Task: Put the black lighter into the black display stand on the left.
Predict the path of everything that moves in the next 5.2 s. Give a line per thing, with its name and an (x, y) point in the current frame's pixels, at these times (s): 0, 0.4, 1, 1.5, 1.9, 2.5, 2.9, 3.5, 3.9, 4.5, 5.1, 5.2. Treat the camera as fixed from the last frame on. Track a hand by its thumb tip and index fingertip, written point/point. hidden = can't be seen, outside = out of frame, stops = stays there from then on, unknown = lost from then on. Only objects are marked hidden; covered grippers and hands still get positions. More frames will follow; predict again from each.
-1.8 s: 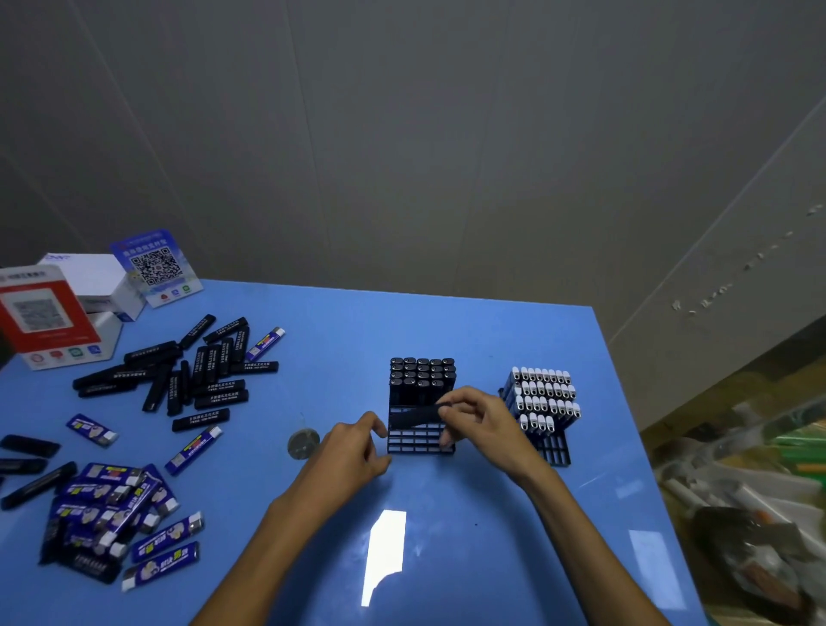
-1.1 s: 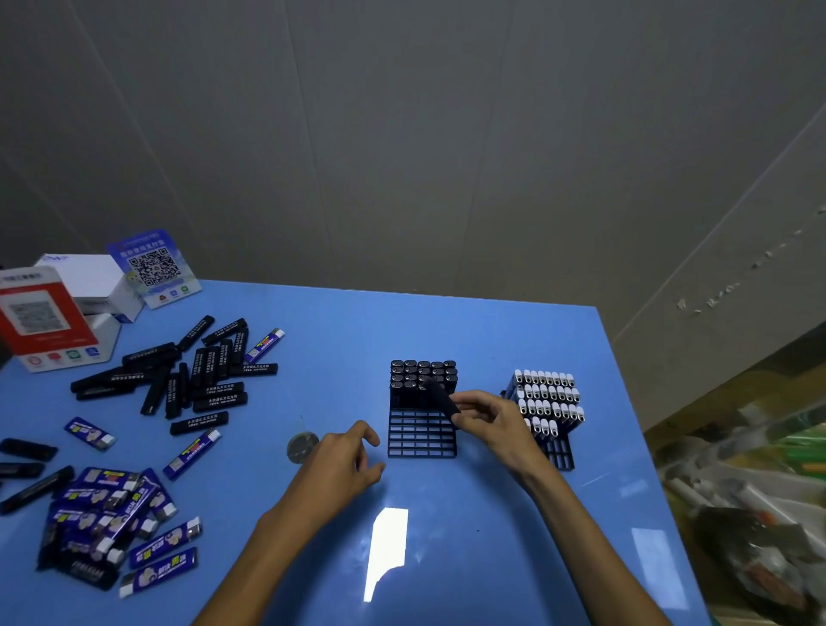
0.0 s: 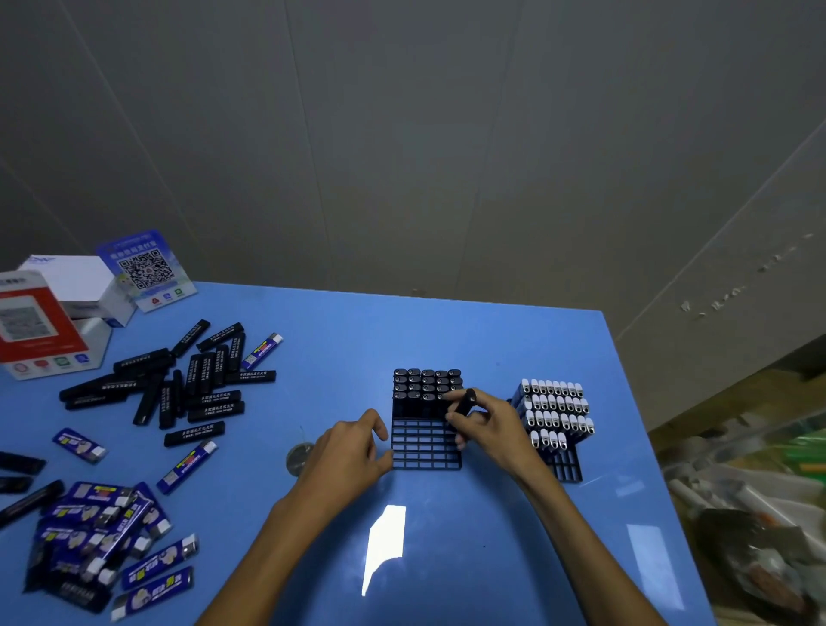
black lighter: hidden hidden hidden hidden hidden hidden hidden hidden (400, 471) (415, 439) (413, 419) (414, 424)
left hand: (392, 447)/(385, 434) (391, 448)/(385, 434) (392, 446)/(387, 428) (387, 446)/(383, 428) (390, 445)/(385, 422) (397, 461)/(391, 417) (405, 493)/(405, 431) (415, 509)/(416, 439) (403, 500)/(402, 453) (372, 464)/(364, 427) (353, 456)/(350, 419) (352, 455)/(348, 418)
right hand: (449, 416)/(446, 402) (449, 417)/(455, 401) (460, 410)/(464, 406) (458, 414)/(457, 403) (461, 415)/(461, 410) (433, 432)/(432, 415) (395, 484)/(387, 469) (400, 497)/(395, 482) (417, 474)/(421, 458) (434, 442)/(436, 431) (415, 432)/(407, 423) (415, 436)/(408, 428)

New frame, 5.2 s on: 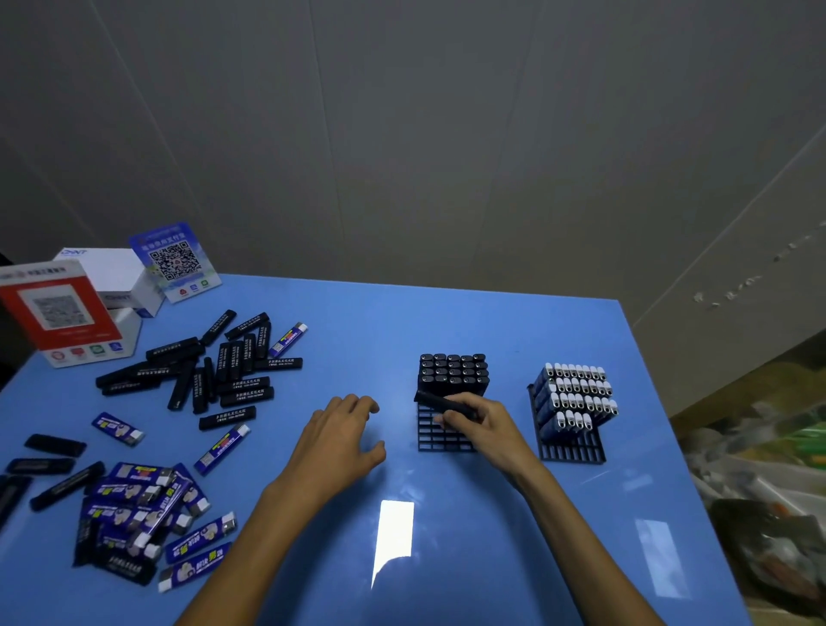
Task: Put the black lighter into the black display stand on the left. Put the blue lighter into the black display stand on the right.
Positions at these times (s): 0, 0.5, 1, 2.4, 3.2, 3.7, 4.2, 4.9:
black lighter: (444, 404) (431, 404) (436, 399) (431, 392) stops
left hand: (386, 433)/(381, 399) (385, 430)/(381, 397) (387, 429)/(382, 396) (376, 433)/(371, 401) (375, 435)/(369, 403) (376, 435)/(371, 403) (365, 425)/(358, 387) (249, 484)/(229, 438)
right hand: (445, 415)/(438, 408) (443, 407)/(428, 402) (447, 406)/(435, 399) (431, 399)/(430, 388) (432, 397)/(430, 387) (431, 396)/(430, 382) (435, 401)/(442, 375) (323, 451)/(328, 409)

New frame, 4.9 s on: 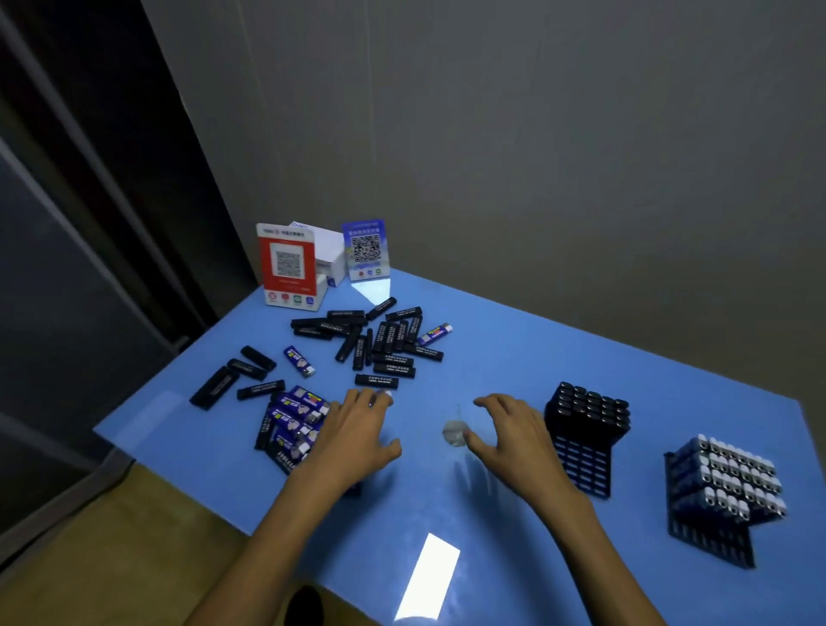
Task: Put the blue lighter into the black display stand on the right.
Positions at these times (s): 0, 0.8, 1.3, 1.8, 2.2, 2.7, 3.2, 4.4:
blue lighter: (329, 485) (329, 485) (340, 476) stops
blue lighter: (339, 466) (339, 466) (349, 453) stops
blue lighter: (367, 403) (367, 403) (368, 400) (377, 401) (387, 392) stops
blue lighter: hidden hidden hidden hidden hidden hidden (364, 411) (378, 421)
left hand: (402, 432)/(392, 391) (298, 491)/(306, 409) (293, 467)/(317, 378) (290, 449)/(337, 372) (301, 433)/(336, 381) (297, 441)/(329, 380) (290, 429)/(317, 382) (297, 406)/(306, 391)
right hand: (465, 429)/(474, 397) (360, 439)/(378, 417) (373, 446)/(389, 427) (377, 432)/(393, 412) (367, 424)/(385, 406) (363, 429)/(380, 412) (357, 435)/(375, 419) (365, 438)/(379, 423)

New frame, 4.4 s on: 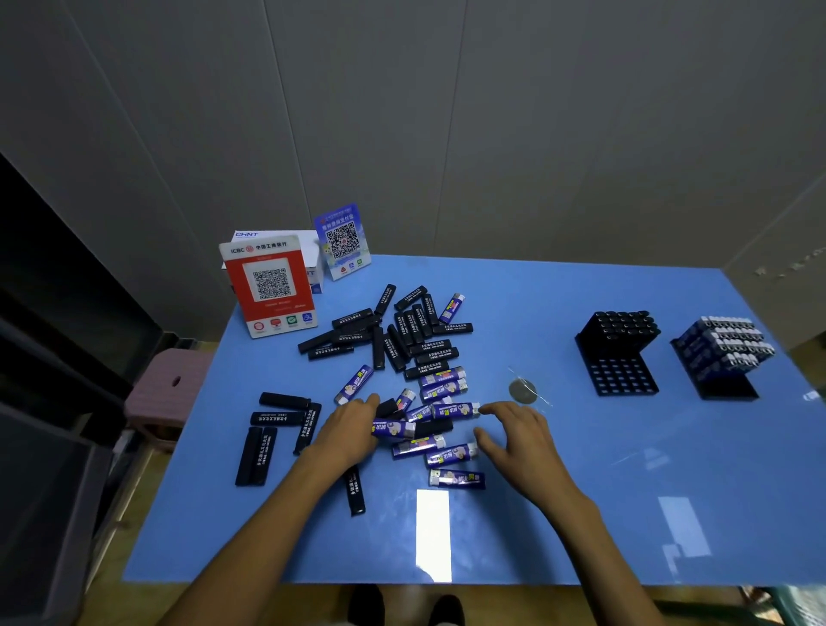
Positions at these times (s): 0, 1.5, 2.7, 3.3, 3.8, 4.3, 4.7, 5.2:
blue lighter: (392, 428) (563, 447) (802, 392) outside outside outside outside (808, 373)
black lighter: hidden (569, 437) hidden hidden hidden (766, 389) (749, 391) (743, 390)
black lighter: (386, 409) (552, 424) (780, 376) (791, 380) (797, 387) (756, 381) (740, 382) (732, 382)
left hand: (371, 432)/(372, 413) (539, 442)/(538, 428) (771, 390)/(767, 378) (792, 398)/(780, 386) (805, 410)/(790, 399) (758, 399)/(752, 394) (741, 400)/(737, 396) (734, 399)/(730, 396)
right hand: (479, 432)/(479, 411) (634, 462)/(635, 438) outside outside outside outside (824, 367)/outside (795, 364)/(803, 362)

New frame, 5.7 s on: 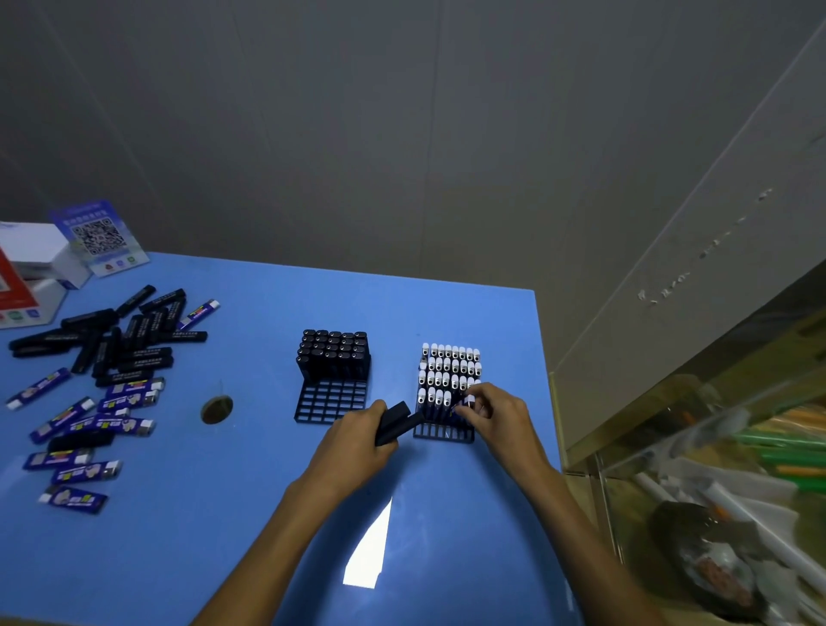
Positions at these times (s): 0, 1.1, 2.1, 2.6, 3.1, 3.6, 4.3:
black lighter: (403, 426) (403, 424) (440, 436) (435, 436) (404, 433) (414, 444) (345, 410)
black lighter: (394, 416) (397, 413) (434, 421) (407, 433) (356, 444) (336, 461) (265, 424)
blue lighter: hidden hidden hidden (399, 451) (353, 460) (335, 477) (260, 439)
left hand: (389, 433)/(379, 429) (391, 429)/(381, 423) (429, 443)/(422, 429) (404, 451)/(389, 445) (350, 460)/(335, 460) (333, 479)/(315, 478) (258, 441)/(241, 438)
right hand: (459, 407)/(466, 397) (463, 416)/(469, 399) (460, 423)/(462, 429) (464, 419)/(443, 424) (414, 461)/(406, 456) (398, 457)/(398, 452) (326, 415)/(325, 410)

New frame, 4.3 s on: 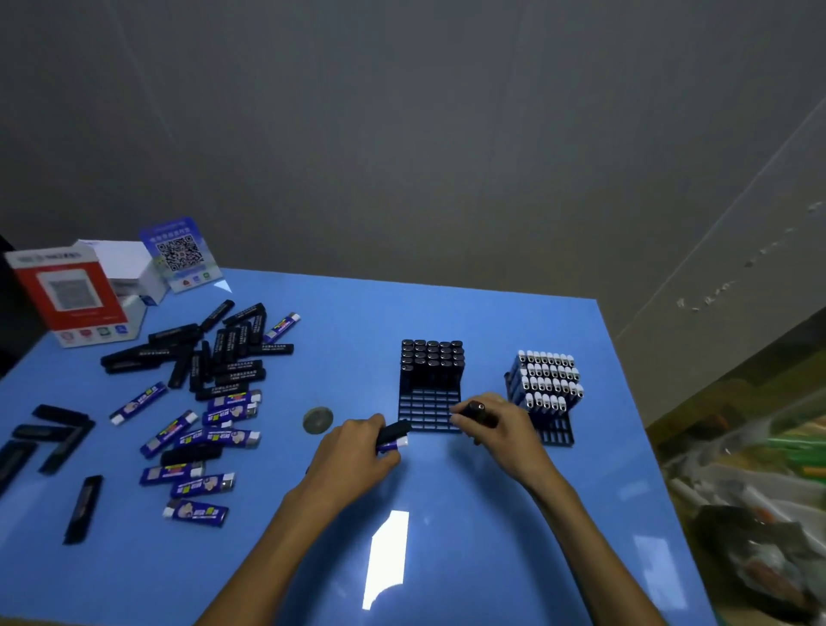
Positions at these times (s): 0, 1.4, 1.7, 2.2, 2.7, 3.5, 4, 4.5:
black lighter: (479, 413) (435, 374) (431, 369) (421, 371) stops
black lighter: (395, 430) (379, 392) (376, 395) (372, 399) (369, 399) (389, 400) (393, 403) (418, 377)
blue lighter: (392, 444) (378, 404) (374, 407) (371, 411) (368, 412) (387, 414) (392, 416) (370, 410)
left hand: (389, 446)/(375, 443) (377, 403)/(364, 401) (371, 407)/(358, 405) (367, 411)/(355, 408) (366, 410)/(353, 408) (384, 415)/(373, 409) (393, 417)/(380, 411) (369, 415)/(357, 412)
right hand: (455, 419)/(453, 415) (431, 381)/(429, 373) (429, 384)/(426, 364) (422, 380)/(422, 371) (422, 381)/(420, 372) (404, 393)/(402, 389) (394, 401)/(399, 400) (435, 377)/(438, 372)

